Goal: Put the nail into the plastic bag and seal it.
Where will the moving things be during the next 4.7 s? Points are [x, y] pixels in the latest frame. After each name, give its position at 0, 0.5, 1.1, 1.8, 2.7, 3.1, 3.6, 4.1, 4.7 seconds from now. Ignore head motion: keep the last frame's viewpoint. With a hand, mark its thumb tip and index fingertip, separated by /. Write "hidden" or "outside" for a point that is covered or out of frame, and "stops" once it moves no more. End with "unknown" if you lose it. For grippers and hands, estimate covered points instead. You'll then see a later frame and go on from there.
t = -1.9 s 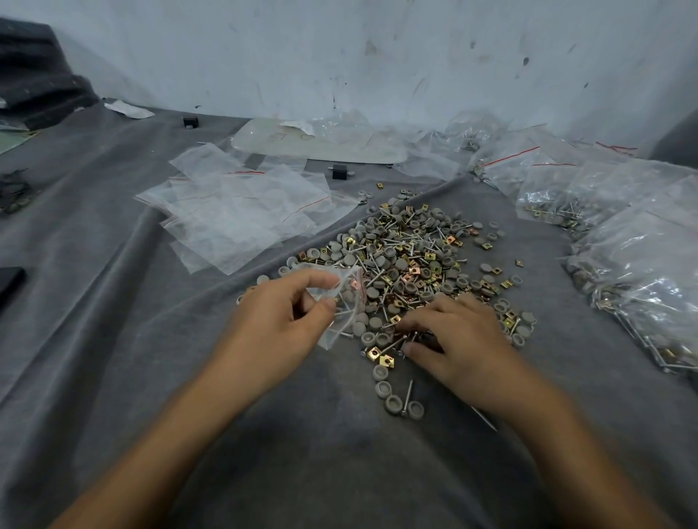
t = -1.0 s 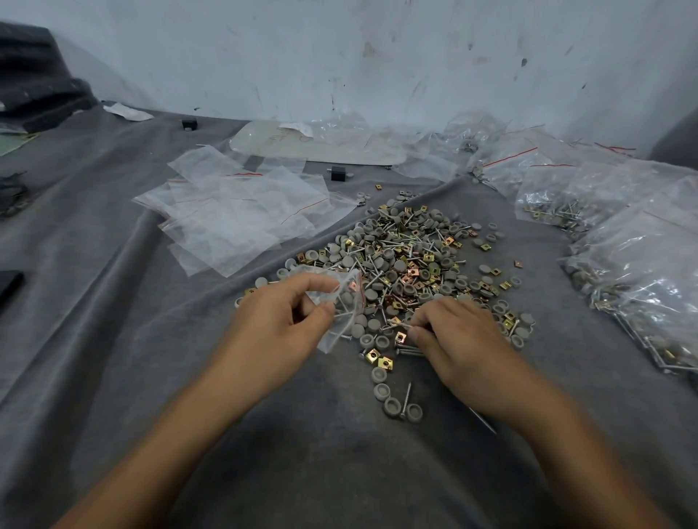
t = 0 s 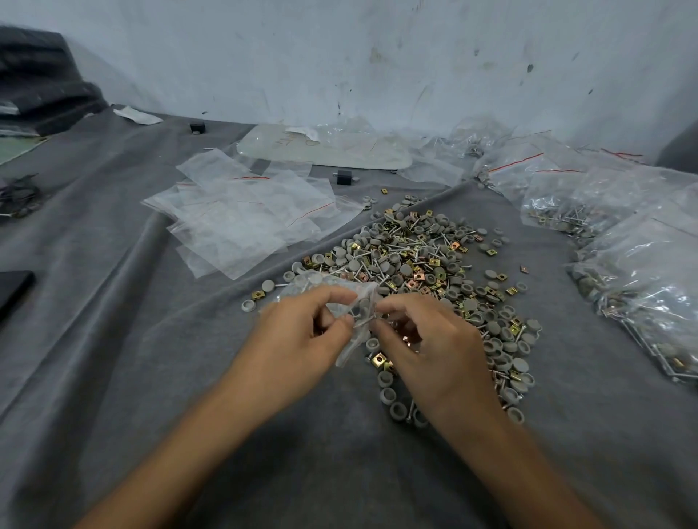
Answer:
brass square clip: [391, 367] [391, 367] [391, 367] [391, 367] [391, 367] [389, 365] [387, 373] [393, 348] [402, 315]
right hand: [375, 324]/[376, 309] [393, 310]/[390, 301] [385, 320]/[375, 294] [407, 355]/[415, 354] [400, 313]/[394, 299] [387, 361]/[369, 344] [384, 373]/[388, 362] [386, 355]/[381, 354] [409, 306]/[391, 301]

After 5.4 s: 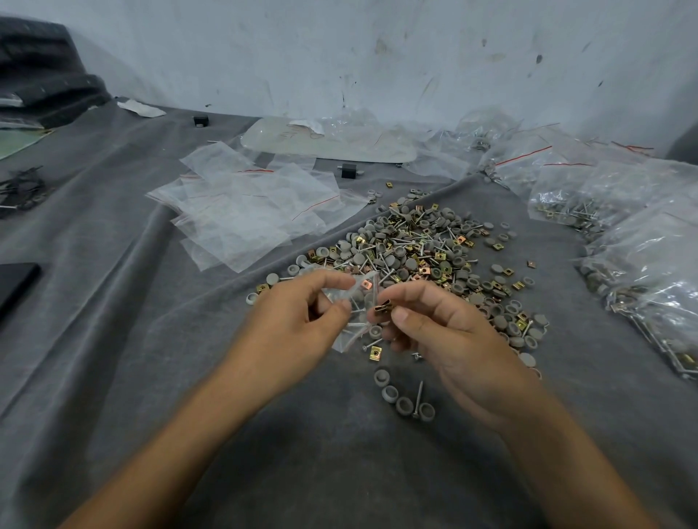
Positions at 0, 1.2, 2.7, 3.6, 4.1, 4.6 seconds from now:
right hand: [391, 312]/[377, 299] [404, 330]/[411, 330] [419, 318]/[409, 309] [406, 331]/[399, 314] [414, 314]/[416, 312] [372, 327]/[364, 317]

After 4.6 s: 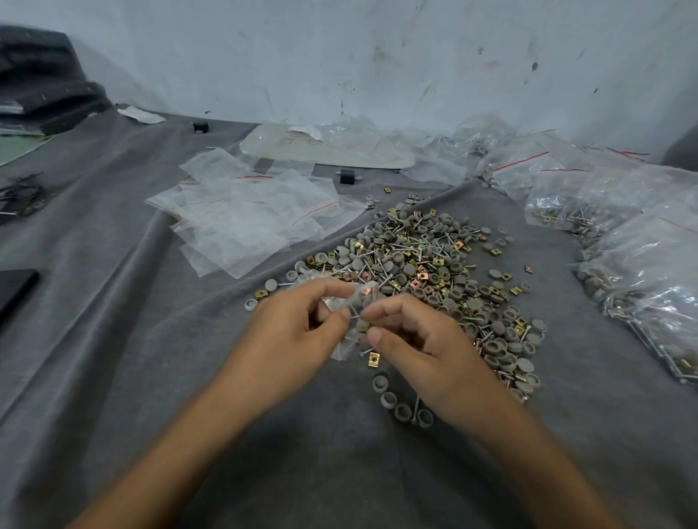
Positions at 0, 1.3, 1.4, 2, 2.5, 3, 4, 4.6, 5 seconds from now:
clear zip bag with hardware: [353, 316] [357, 318] [356, 317] [353, 316] [354, 317] [353, 316] [283, 266] [204, 260] [337, 322]
brass square clip: [373, 359] [380, 314] [371, 315] hidden hidden hidden hidden hidden hidden
left hand: [347, 308]/[361, 297] [348, 308]/[359, 295] [349, 308]/[361, 293] [343, 303]/[355, 290] [341, 302]/[352, 289] [340, 302]/[351, 288] [255, 246]/[272, 228] [184, 220]/[208, 197] [334, 301]/[358, 264]
right hand: [370, 334]/[362, 323] [377, 324]/[388, 322] [371, 326]/[380, 326] [438, 295]/[431, 292] [402, 312]/[400, 299] [412, 297]/[404, 294] [381, 350]/[382, 342] [395, 325]/[387, 327] [413, 295]/[401, 293]

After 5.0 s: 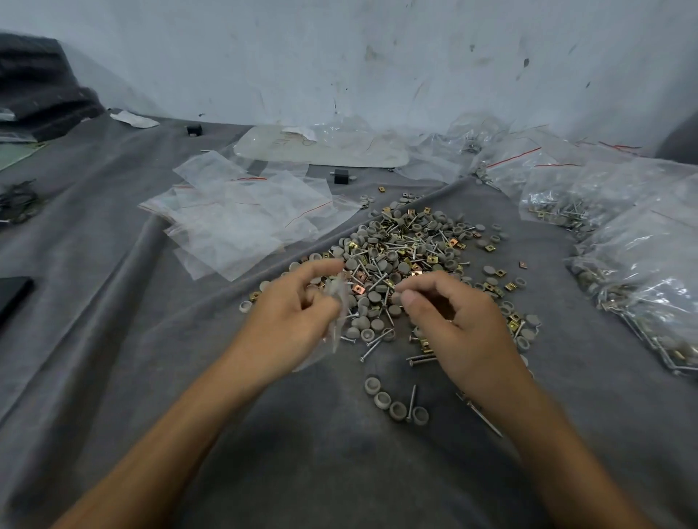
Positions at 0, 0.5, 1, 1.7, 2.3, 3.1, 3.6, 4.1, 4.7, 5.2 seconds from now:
clear zip bag with hardware: [330, 322] [345, 332] [324, 315] [344, 329] [347, 337] [336, 327] [326, 316] [328, 319] [351, 341] [348, 339]
gray plastic cap: [372, 385] [372, 385] [371, 383] [379, 325] hidden hidden hidden hidden hidden hidden
gray plastic cap: [382, 400] [382, 400] hidden hidden [366, 319] hidden hidden hidden hidden hidden
gray plastic cap: [398, 411] [398, 411] [398, 411] [398, 411] [398, 411] [398, 411] [398, 411] [397, 377] [376, 319] [357, 322]
left hand: [328, 301]/[351, 264] [342, 312]/[372, 301] [309, 290]/[346, 276] [329, 311]/[363, 297] [337, 313]/[367, 301] [330, 300]/[358, 283] [315, 290]/[347, 276] [315, 293]/[345, 278] [337, 319]/[365, 299] [333, 318]/[363, 296]
right hand: [406, 293]/[393, 292] [371, 320]/[354, 316] [367, 394]/[366, 375] [388, 329]/[379, 321] [371, 326]/[361, 316] [390, 334]/[384, 333] [401, 403]/[387, 381] [395, 382]/[402, 370] [378, 321]/[394, 316] [365, 324]/[370, 319]

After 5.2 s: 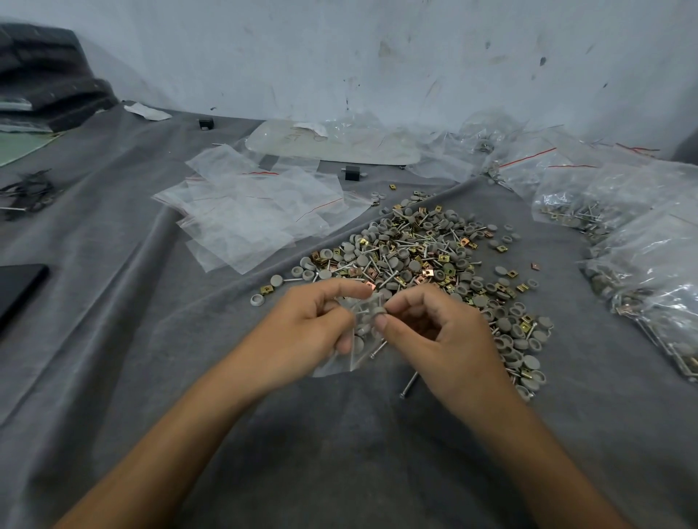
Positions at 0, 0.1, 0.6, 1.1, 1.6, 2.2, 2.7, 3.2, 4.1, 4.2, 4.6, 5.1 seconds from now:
clear zip bag with hardware: [359, 335] [358, 335] [332, 314] [334, 315] [360, 335] [357, 350] [369, 323] [371, 339] [374, 343] [373, 340] [376, 330] [377, 326]
left hand: [344, 313]/[376, 292] [344, 313]/[374, 292] [319, 289]/[342, 267] [323, 294]/[349, 270] [347, 313]/[375, 298] [356, 324]/[395, 301] [364, 295]/[362, 299] [376, 302]/[380, 304] [380, 307]/[381, 310] [376, 306]/[379, 307] [368, 300]/[369, 300] [362, 292]/[363, 294]
right hand: [377, 320]/[382, 316] [375, 324]/[378, 318] [397, 319]/[389, 312] [369, 334]/[377, 328] [401, 308]/[410, 307] [368, 354]/[354, 336] [406, 298]/[409, 295] [396, 312]/[404, 289] [402, 317]/[407, 320] [404, 315]/[409, 318] [415, 306]/[419, 306] [427, 299]/[424, 299]

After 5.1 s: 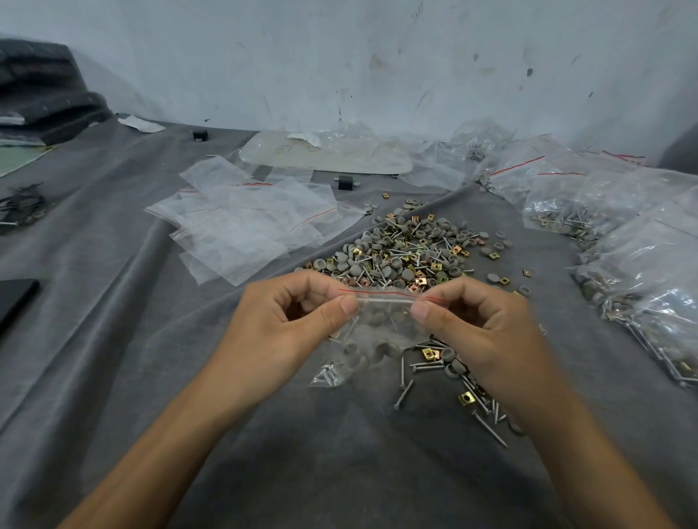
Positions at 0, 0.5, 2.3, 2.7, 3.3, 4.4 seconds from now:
clear zip bag with hardware: [371, 336] [370, 342] hidden [570, 199] stops
empty clear zip bag: hidden hidden hidden hidden [231, 233] [419, 300]

